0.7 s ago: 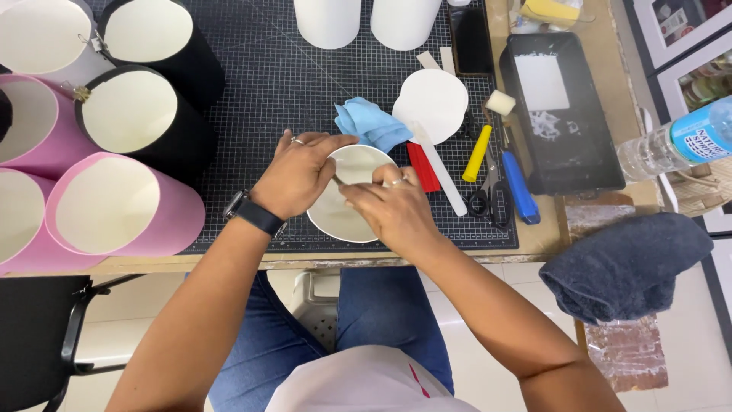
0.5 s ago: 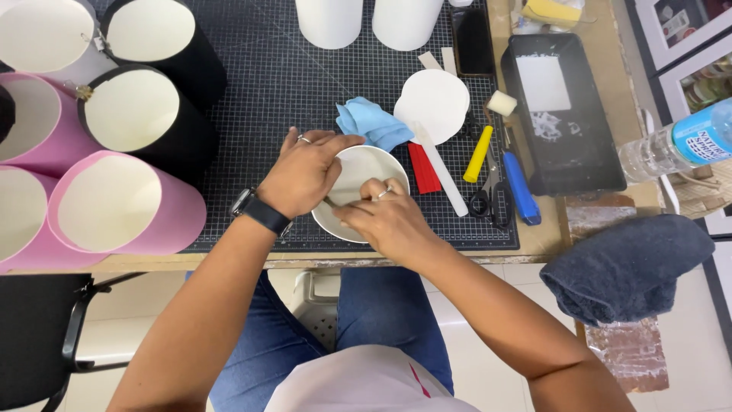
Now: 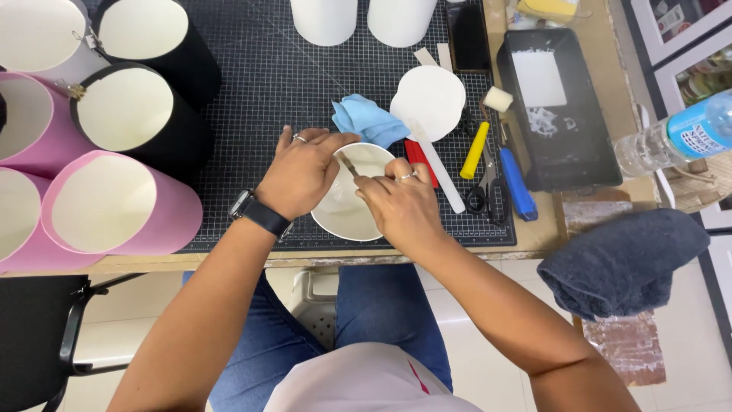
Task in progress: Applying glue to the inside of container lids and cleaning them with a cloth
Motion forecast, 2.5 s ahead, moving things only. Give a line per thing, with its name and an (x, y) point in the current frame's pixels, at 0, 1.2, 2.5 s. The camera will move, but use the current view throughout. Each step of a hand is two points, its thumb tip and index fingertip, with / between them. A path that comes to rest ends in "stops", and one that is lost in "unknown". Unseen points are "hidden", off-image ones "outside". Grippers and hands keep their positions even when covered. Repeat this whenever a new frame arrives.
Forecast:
small metal spatula: (349, 166) (342, 212) hidden
left hand: (331, 160)/(358, 138) (340, 164)/(367, 145) (364, 149)/(371, 142)
right hand: (358, 190)/(355, 183) (360, 225)/(362, 228) (357, 195)/(347, 182)

